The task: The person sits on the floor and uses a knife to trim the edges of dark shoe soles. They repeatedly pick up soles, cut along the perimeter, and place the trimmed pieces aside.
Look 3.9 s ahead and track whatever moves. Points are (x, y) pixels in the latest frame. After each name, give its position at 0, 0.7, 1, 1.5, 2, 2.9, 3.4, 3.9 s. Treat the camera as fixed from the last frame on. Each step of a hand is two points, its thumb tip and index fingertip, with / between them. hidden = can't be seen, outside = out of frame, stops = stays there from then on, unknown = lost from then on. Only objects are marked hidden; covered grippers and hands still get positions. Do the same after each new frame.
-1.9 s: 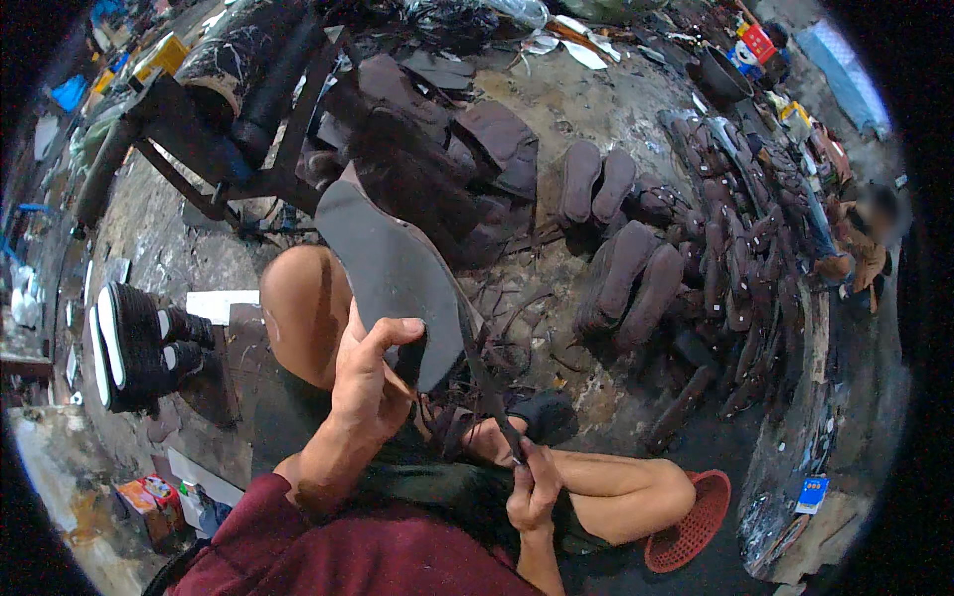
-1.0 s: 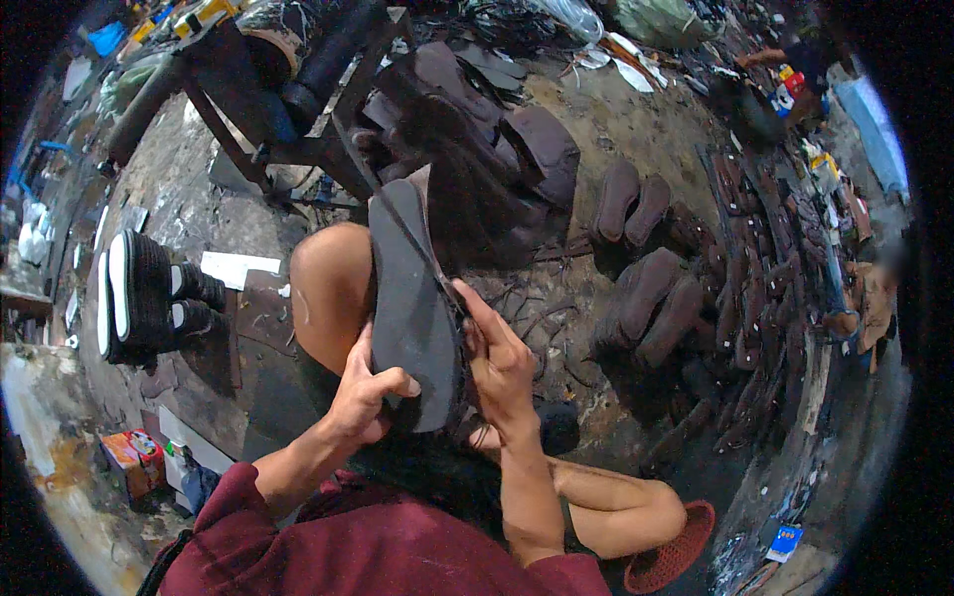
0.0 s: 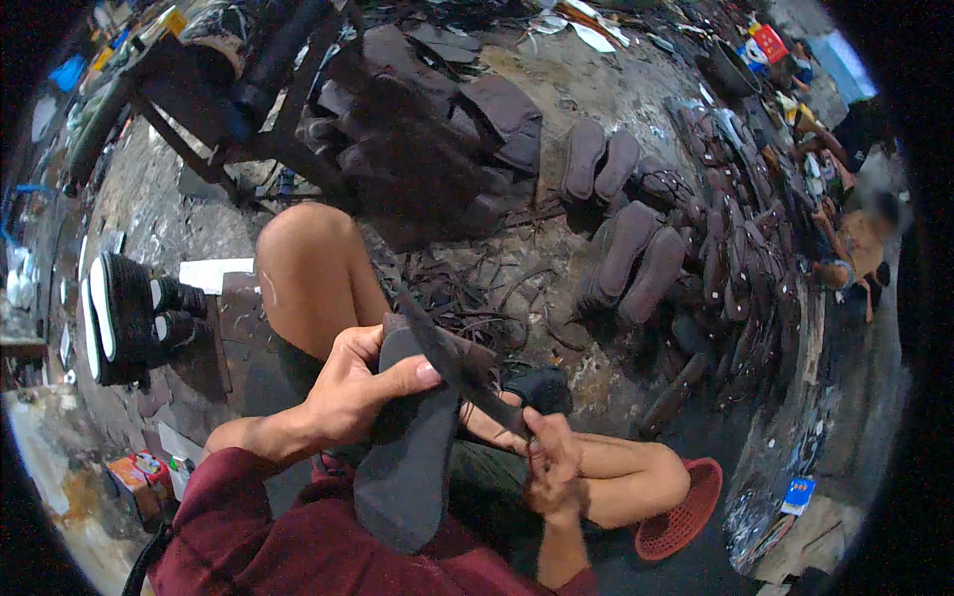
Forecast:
long curved knife: (465, 375) (509, 272) (662, 245) (513, 327) (435, 320) (398, 231) (560, 223) (681, 193)
dark shoe sole: (410, 432) (460, 428) (468, 261) (436, 225) (387, 271) (374, 283) (436, 225) (630, 164)
left hand: (436, 366)/(441, 363) (438, 359)/(486, 355) (455, 279)/(498, 208) (468, 219)/(488, 230) (424, 325)/(420, 311) (406, 331)/(399, 309) (437, 287)/(422, 226) (452, 186)/(450, 148)
right hand: (528, 442)/(527, 410) (590, 372)/(568, 343) (584, 362)/(585, 327) (509, 423)/(525, 396) (522, 423)/(517, 387) (442, 322)/(446, 281) (466, 356)/(501, 302) (638, 189)/(640, 194)

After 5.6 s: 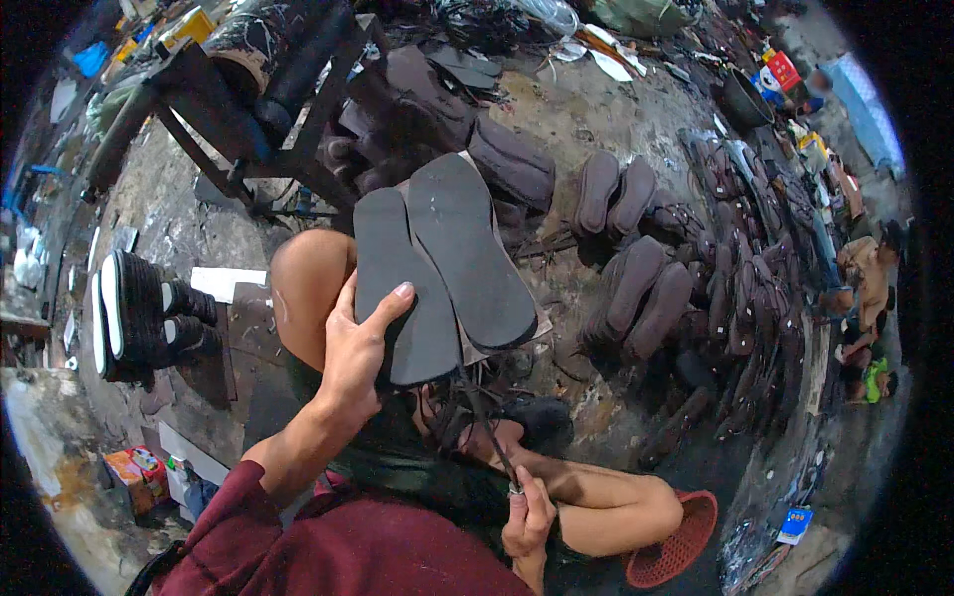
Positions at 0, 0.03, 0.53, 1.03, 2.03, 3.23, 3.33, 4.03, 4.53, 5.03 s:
long curved knife: (480, 417) (480, 422) (443, 337) (419, 274) (455, 419) (545, 360) (525, 314) (410, 338) (433, 279) (413, 254)
dark shoe sole: (400, 286) (398, 292) (399, 308) (405, 317) (392, 440) (446, 266) (436, 261) (395, 306) (399, 314) (434, 381)
dark shoe sole: (470, 253) (469, 260) (473, 290) (479, 295) (529, 272) stops
left hand: (413, 286)/(389, 264) (413, 293)/(390, 270) (409, 328)/(386, 300) (408, 342)/(389, 311) (407, 351)/(422, 354) (501, 310)/(481, 269) (484, 303)/(474, 268) (403, 369)/(412, 332) (415, 378)/(418, 334) (384, 340)/(402, 323)
right hand: (514, 490)/(518, 467) (514, 494)/(518, 472) (480, 440)/(482, 408) (440, 331)/(453, 300) (498, 471)/(498, 448) (544, 410)/(564, 366) (529, 433)/(540, 398) (476, 423)/(467, 389) (478, 369)/(474, 334) (484, 377)/(473, 339)

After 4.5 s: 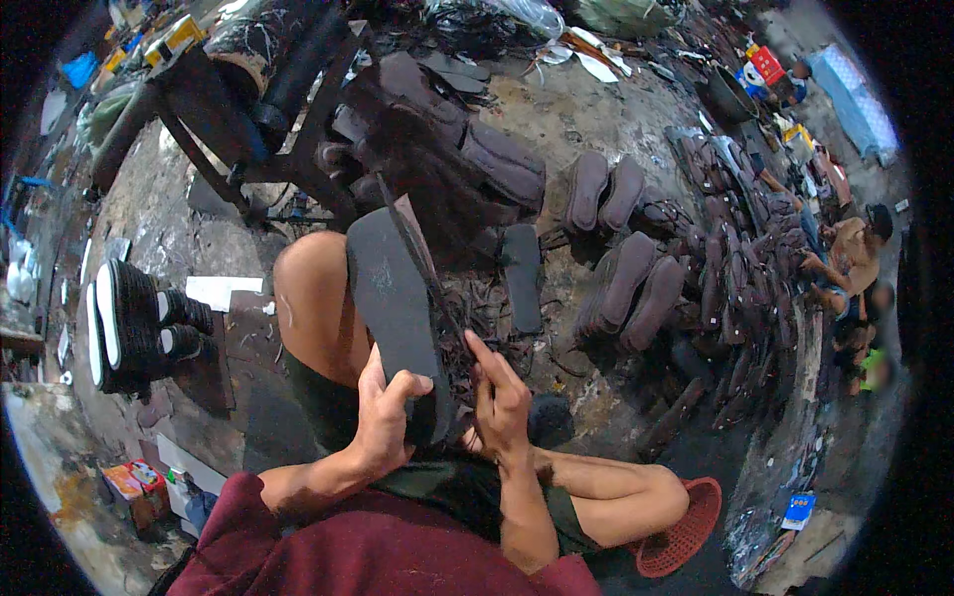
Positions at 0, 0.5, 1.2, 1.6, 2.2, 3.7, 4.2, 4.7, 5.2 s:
long curved knife: (434, 283) (414, 259) (413, 417) (556, 400) (490, 354) (573, 313) (562, 270) (546, 414) (489, 367)
dark shoe sole: (398, 320) (430, 382) (440, 491) (419, 254) (425, 282) (631, 281) stops
dark shoe sole: (522, 277) (522, 277) (522, 277) (522, 277) (522, 277) (522, 277) (527, 284) (413, 351) (451, 409)
left hand: (421, 380)/(421, 338) (390, 343)/(407, 327) (477, 443)/(478, 425) (440, 293)/(439, 283) (461, 354)/(452, 329) (458, 318)/(462, 284) (464, 297)/(451, 262) (400, 276)/(408, 264) (445, 352)/(445, 316)
right hand: (481, 371)/(476, 336) (488, 377)/(477, 339) (559, 451)/(549, 417) (560, 432)/(564, 399) (533, 425)/(536, 391) (552, 312)/(571, 314) (505, 343)/(533, 342) (531, 433)/(540, 414) (526, 440)/(528, 410)

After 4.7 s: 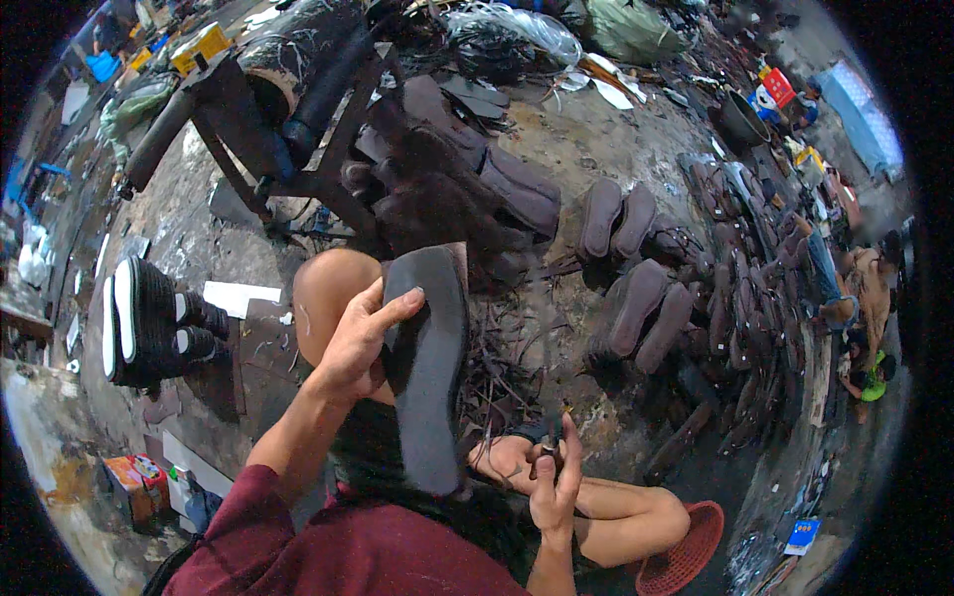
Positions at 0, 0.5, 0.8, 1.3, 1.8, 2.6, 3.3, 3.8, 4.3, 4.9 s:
long curved knife: (552, 432) (498, 385) (467, 361) (439, 433) (525, 382) (505, 409) (423, 266) (450, 377) (469, 406) (607, 278)
dark shoe sole: (428, 365) (472, 416) (496, 432) (522, 441) (536, 439) (464, 314) (424, 348) (399, 436) (464, 438) (498, 333)
left hand: (418, 294)/(426, 284) (458, 367)/(459, 334) (475, 432)/(476, 391) (473, 474)/(493, 426) (479, 410)/(513, 396) (458, 326)/(440, 300) (450, 404)/(420, 339) (419, 362)/(435, 364) (463, 428)/(465, 417) (459, 425)/(487, 366)
right hand: (536, 451)/(546, 432) (531, 456)/(534, 427) (554, 448)/(552, 416) (564, 473)/(560, 434) (575, 425)/(570, 383) (541, 479)/(541, 453) (465, 333)/(460, 300) (507, 459)/(502, 426) (548, 470)/(545, 438) (564, 425)/(582, 381)

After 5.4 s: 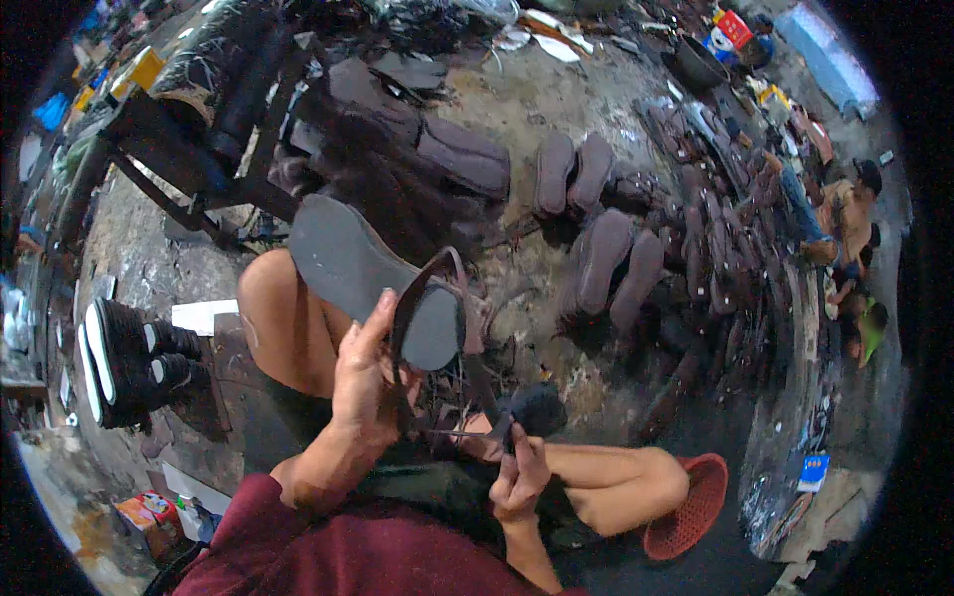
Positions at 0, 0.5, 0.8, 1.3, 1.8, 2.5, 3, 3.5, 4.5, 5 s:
long curved knife: (480, 372) (365, 349) (458, 423) (378, 302) (455, 267) (605, 305) (686, 306) (473, 191) (739, 253) (633, 268)
dark shoe sole: (376, 280) (344, 321) (318, 314) (327, 325) (259, 265) (547, 294) (647, 282) (638, 279) stops
dark shoe sole: hidden hidden hidden hidden hidden hidden hidden hidden (521, 309) (409, 256)
dark shoe sole: hidden hidden hidden hidden hidden hidden hidden hidden (530, 281) (484, 241)
left hand: (378, 296)/(415, 291) (362, 364)/(375, 363) (344, 348)/(359, 353) (366, 356)/(380, 359) (352, 341)/(329, 284) (513, 335)/(481, 271) (462, 314)/(462, 283) (448, 289)/(451, 275) (435, 316)/(461, 281) (414, 273)/(411, 256)
right hand: (509, 449)/(517, 422) (463, 415)/(447, 384) (520, 471)/(509, 450) (434, 386)/(436, 347) (476, 328)/(474, 306) (518, 391)/(551, 358) (637, 317)/(646, 315) (448, 247)/(461, 244) (653, 298)/(654, 306) (604, 358)/(615, 328)

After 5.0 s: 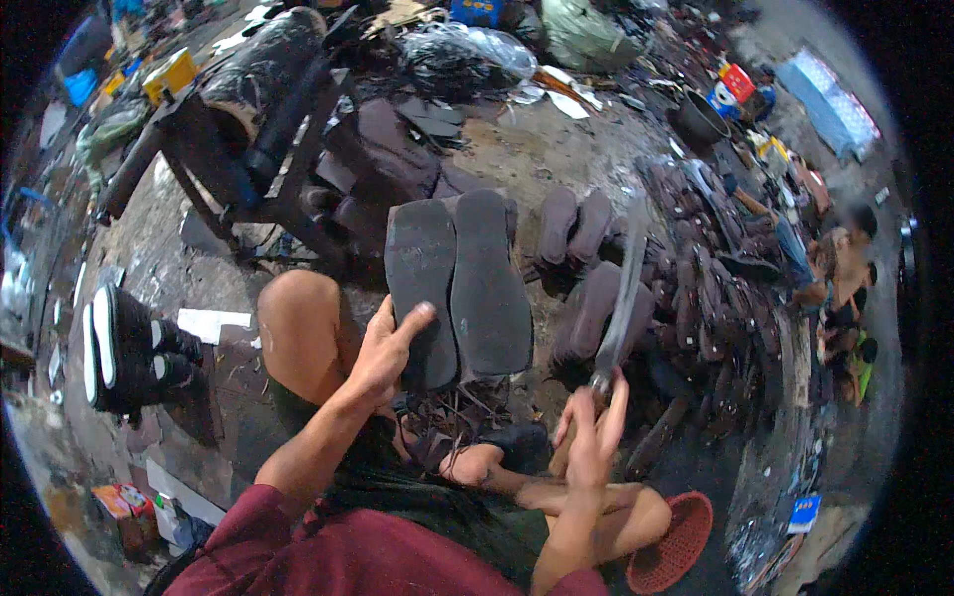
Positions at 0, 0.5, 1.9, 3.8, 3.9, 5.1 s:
long curved knife: (622, 313) (478, 446) (377, 236) (493, 355) (496, 346) (371, 296)
dark shoe sole: (422, 291) (375, 305) (376, 358) (420, 338) (423, 345) (384, 378)
dark shoe sole: (490, 283) (446, 280) (463, 322) hidden hidden hidden
left hand: (426, 306)/(423, 291) (393, 318)/(374, 294) (398, 399)/(342, 341) (426, 341)/(443, 339) (425, 347)/(444, 345) (387, 427)/(394, 389)
right hand: (592, 391)/(603, 366) (515, 509)/(516, 485) (405, 304)/(399, 284) (522, 466)/(523, 434) (523, 451)/(524, 415) (418, 367)/(413, 326)

